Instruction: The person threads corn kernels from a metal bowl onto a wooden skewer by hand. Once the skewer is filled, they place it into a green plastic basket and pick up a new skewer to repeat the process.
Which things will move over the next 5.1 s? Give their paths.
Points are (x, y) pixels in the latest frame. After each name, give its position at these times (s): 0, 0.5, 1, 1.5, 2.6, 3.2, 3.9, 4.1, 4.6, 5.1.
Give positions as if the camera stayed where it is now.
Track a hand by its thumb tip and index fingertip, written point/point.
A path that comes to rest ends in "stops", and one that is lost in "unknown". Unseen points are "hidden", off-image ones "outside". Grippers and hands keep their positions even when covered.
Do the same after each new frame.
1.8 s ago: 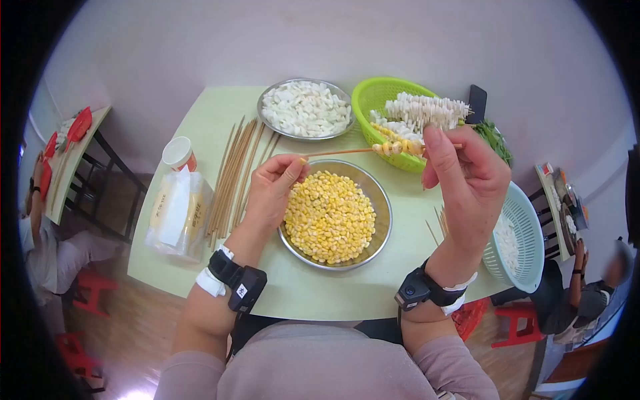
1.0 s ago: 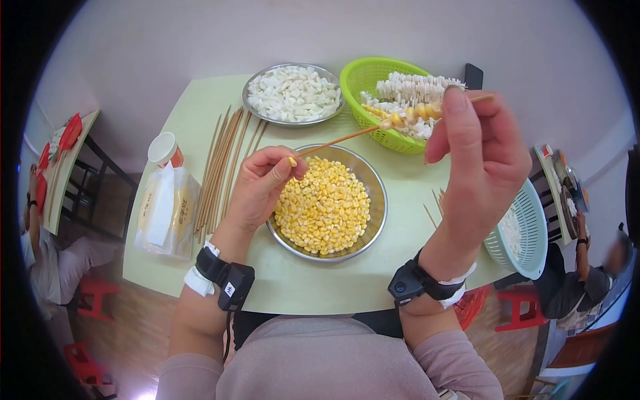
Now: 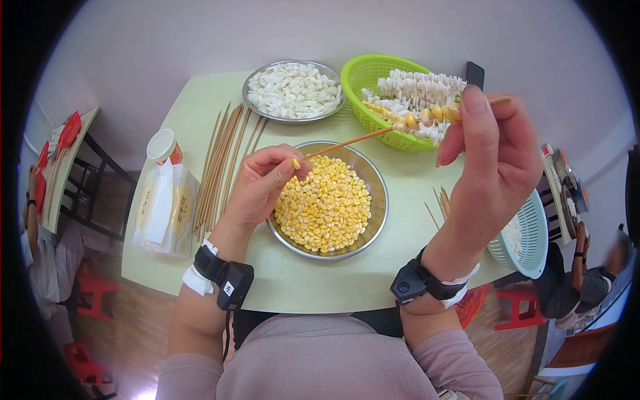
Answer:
wooden skewer with corn kernels: (405, 123) (400, 124) (404, 124) (399, 125) (379, 126) (379, 128) (356, 107) (331, 126) (287, 154) (264, 161)
left hand: (290, 165)/(298, 161) (291, 166)/(300, 161) (290, 166)/(300, 163) (292, 169)/(301, 164) (303, 170)/(307, 170) (305, 171)/(310, 170) (260, 140)/(269, 131) (242, 133)/(250, 123) (209, 129)/(218, 119) (202, 131)/(209, 122)

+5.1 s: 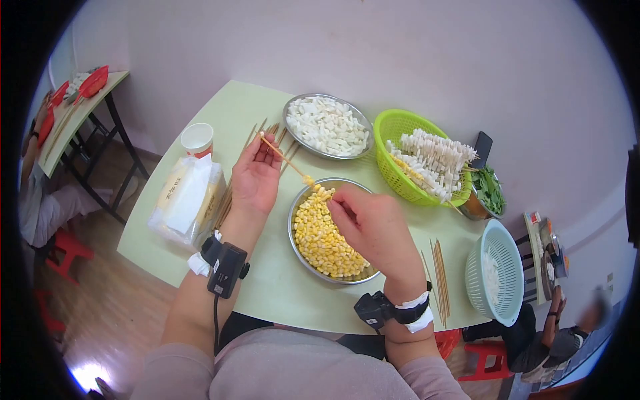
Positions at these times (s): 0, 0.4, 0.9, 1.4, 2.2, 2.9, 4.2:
wooden skewer with corn kernels: (314, 186) (311, 181) (309, 173) (310, 167) (415, 195) (386, 200) (377, 177)
left hand: (256, 141)/(263, 134) (259, 142)/(267, 137) (279, 152)/(287, 148) (294, 160)/(301, 157) (333, 189)/(334, 187) (327, 220)/(330, 215) (325, 183)/(323, 176)
right hand: (335, 205)/(342, 207) (331, 199)/(338, 201) (327, 192)/(337, 196) (326, 187)/(336, 191) (444, 190)/(443, 192) (400, 191)/(402, 189) (408, 181)/(410, 179)

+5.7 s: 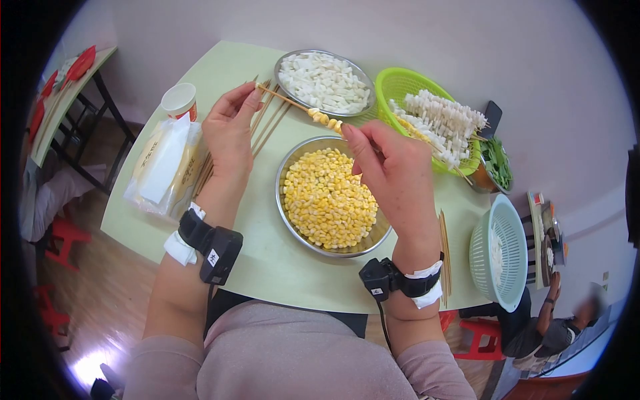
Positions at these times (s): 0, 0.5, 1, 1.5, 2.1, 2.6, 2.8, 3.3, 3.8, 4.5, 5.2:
wooden skewer with corn kernels: (320, 117) (316, 117) (312, 117) (317, 117) (395, 122) (382, 139) (379, 141) (375, 139) (373, 141) stops
left hand: (257, 94)/(253, 85) (283, 106)/(279, 96) (298, 118)/(296, 108) (301, 120)/(299, 111) (328, 148)/(328, 149) (322, 145)/(321, 134) (322, 147)/(322, 137) (325, 149)/(325, 141) (326, 151)/(325, 143) stops
right hand: (349, 135)/(359, 148) (338, 137)/(350, 144) (332, 134)/(345, 142) (340, 137)/(346, 138) (427, 116)/(426, 117) (408, 128)/(411, 131) (400, 130)/(405, 133) (396, 129)/(400, 132) (392, 132)/(398, 134) (388, 132)/(394, 136) (388, 133)/(393, 137)

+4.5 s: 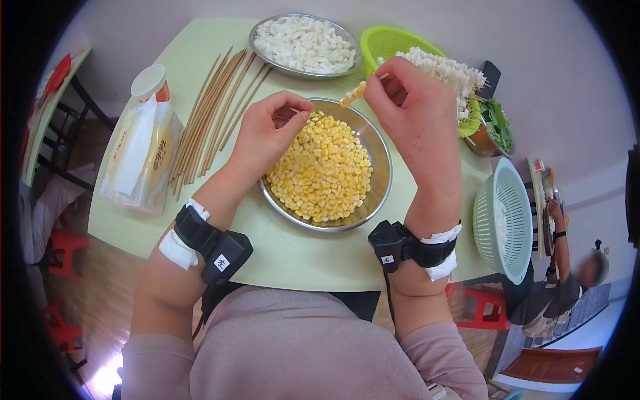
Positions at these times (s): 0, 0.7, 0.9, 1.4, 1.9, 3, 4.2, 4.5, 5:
wooden skewer with corn kernels: (353, 95) (353, 96) (352, 96) (349, 98) (335, 107) (396, 82) (395, 67) (400, 66) (404, 74)
left hand: (307, 118)/(309, 110) (308, 117)/(308, 110) (308, 118)/(309, 111) (309, 118)/(311, 112) (310, 120)/(311, 113) (298, 99)/(300, 90) (273, 83)/(281, 78) (280, 88)/(286, 86) (292, 100)/(298, 98)
right hand: (375, 84)/(382, 89) (375, 85)/(382, 90) (373, 84)/(383, 90) (371, 88)/(379, 94) (352, 98)/(363, 101) (447, 74)/(445, 76) (471, 64)/(462, 71) (480, 59)/(469, 65) (478, 62)/(464, 67)

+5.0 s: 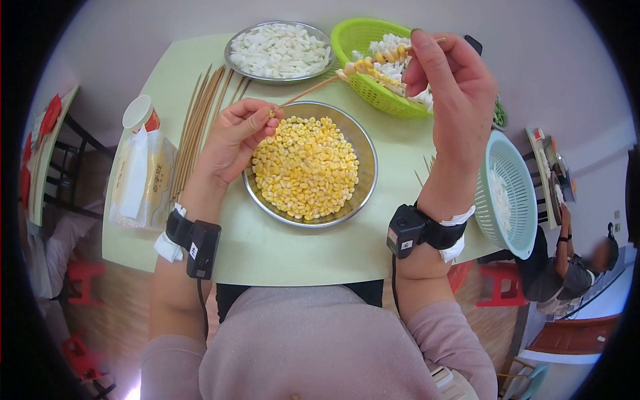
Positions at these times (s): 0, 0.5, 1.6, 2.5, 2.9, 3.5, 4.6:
wooden skewer with corn kernels: (357, 67) (337, 80) (265, 100) (258, 98) (244, 94) (356, 62) (314, 108)
left hand: (263, 111)/(270, 107) (248, 103)/(254, 90) (199, 93)/(205, 85) (223, 98)/(235, 88) (223, 97)/(236, 85) (249, 99)/(254, 89) (273, 112)/(275, 101)
right hand: (423, 40)/(413, 47) (399, 71)/(397, 83) (294, 113)/(304, 116) (284, 109)/(297, 112) (281, 108)/(292, 110) (402, 50)/(399, 51) (335, 86)/(342, 87)

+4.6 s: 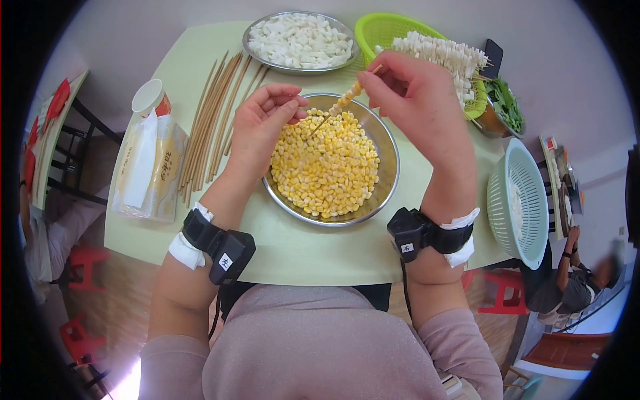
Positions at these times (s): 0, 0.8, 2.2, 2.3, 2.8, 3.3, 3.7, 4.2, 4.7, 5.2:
wooden skewer with corn kernels: (344, 100) (401, 68) (318, 76) (306, 78) (291, 78) (290, 79) (371, 60) (353, 99) (345, 104) (346, 105)
left hand: (296, 102)/(298, 90) (298, 103)/(300, 91) (240, 79)/(251, 70) (246, 80)/(256, 71) (253, 83)/(263, 74) (255, 84)/(265, 75) (244, 77)/(264, 69) (256, 82)/(273, 74) (262, 84)/(276, 76) (265, 86)/(277, 77)
right hand: (369, 79)/(375, 81) (469, 53)/(460, 58) (379, 86)/(377, 104) (369, 85)/(369, 105) (347, 81)/(353, 105) (346, 81)/(350, 103) (425, 57)/(422, 66) (385, 79)/(388, 86) (372, 87)/(376, 93) (373, 88)/(378, 94)

